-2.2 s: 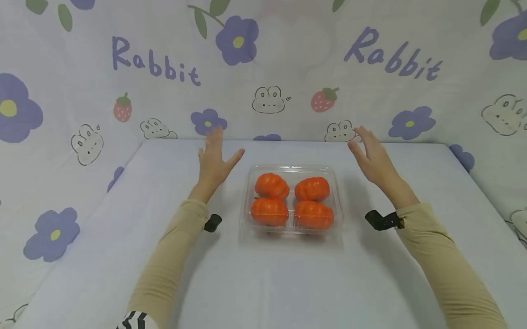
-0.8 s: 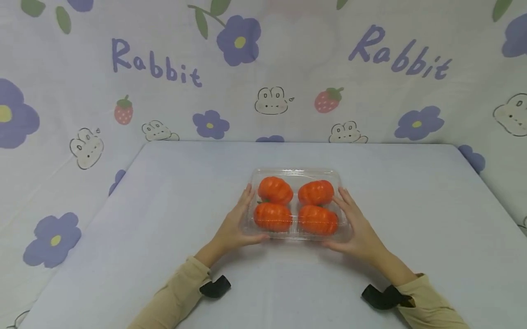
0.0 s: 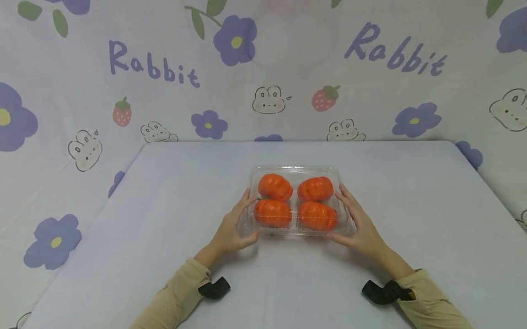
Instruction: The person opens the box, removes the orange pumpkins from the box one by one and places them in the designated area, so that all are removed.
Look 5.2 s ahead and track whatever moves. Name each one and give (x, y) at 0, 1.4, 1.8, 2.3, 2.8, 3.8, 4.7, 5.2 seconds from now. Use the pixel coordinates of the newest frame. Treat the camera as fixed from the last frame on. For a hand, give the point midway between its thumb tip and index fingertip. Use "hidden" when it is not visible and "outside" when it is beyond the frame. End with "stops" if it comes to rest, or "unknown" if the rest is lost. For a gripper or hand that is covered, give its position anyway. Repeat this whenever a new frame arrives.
right hand: (332, 212) (335, 208) (336, 208) (337, 208) (341, 199) (341, 139) (337, 153) (344, 146)

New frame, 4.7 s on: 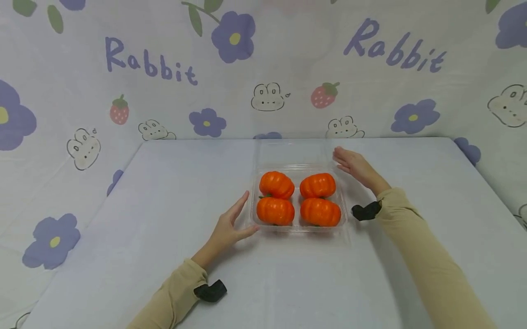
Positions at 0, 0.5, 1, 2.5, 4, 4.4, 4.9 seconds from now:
right hand: (336, 151) (344, 143) (345, 154) (323, 211) (329, 208) stops

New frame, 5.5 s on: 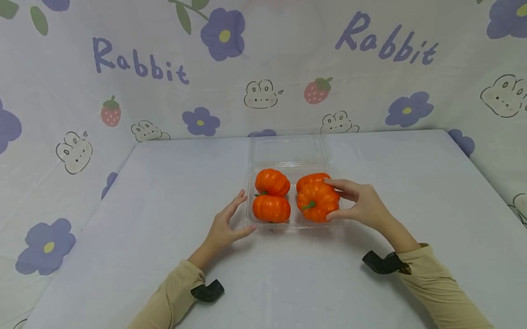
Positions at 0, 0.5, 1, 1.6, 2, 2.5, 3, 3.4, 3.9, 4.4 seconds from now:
small orange pumpkin: (318, 202) (318, 201) (321, 197) (328, 190) (337, 182) (355, 173) (367, 171) (367, 177) (366, 179) (366, 181)
right hand: (328, 197) (329, 194) (332, 188) (339, 184) (348, 178) (367, 173) (376, 172) (374, 176) stops

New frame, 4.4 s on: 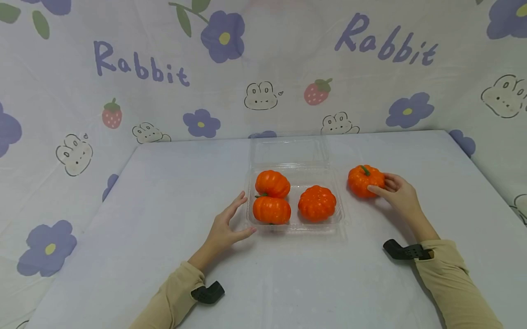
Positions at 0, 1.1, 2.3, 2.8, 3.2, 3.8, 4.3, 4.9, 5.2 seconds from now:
right hand: (372, 179) (376, 168) (322, 200) (319, 203) (319, 204) (322, 201) (323, 200) (326, 198) (325, 192)

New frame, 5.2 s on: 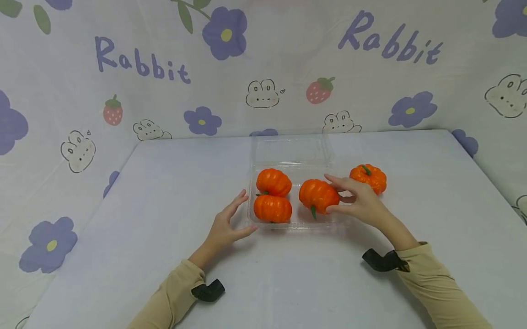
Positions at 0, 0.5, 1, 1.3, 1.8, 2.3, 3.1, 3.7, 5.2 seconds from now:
small orange pumpkin: (319, 196) (320, 195) (321, 194) (322, 194) (326, 193) (334, 188) (372, 168) (402, 162) (414, 179)
right hand: (327, 191) (330, 192) (331, 190) (330, 189) (336, 188) (346, 184) (384, 171) (409, 168) (421, 179)

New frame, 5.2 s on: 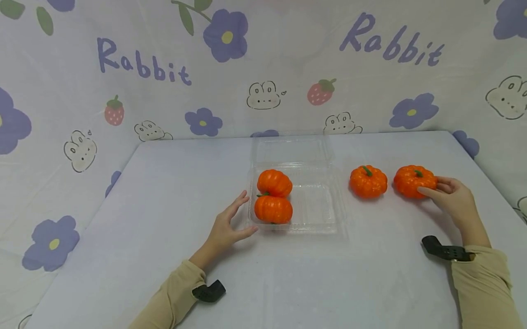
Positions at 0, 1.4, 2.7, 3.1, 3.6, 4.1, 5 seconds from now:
right hand: (422, 182) (415, 153) (326, 167) (298, 186) (279, 203) (278, 206) (283, 208)

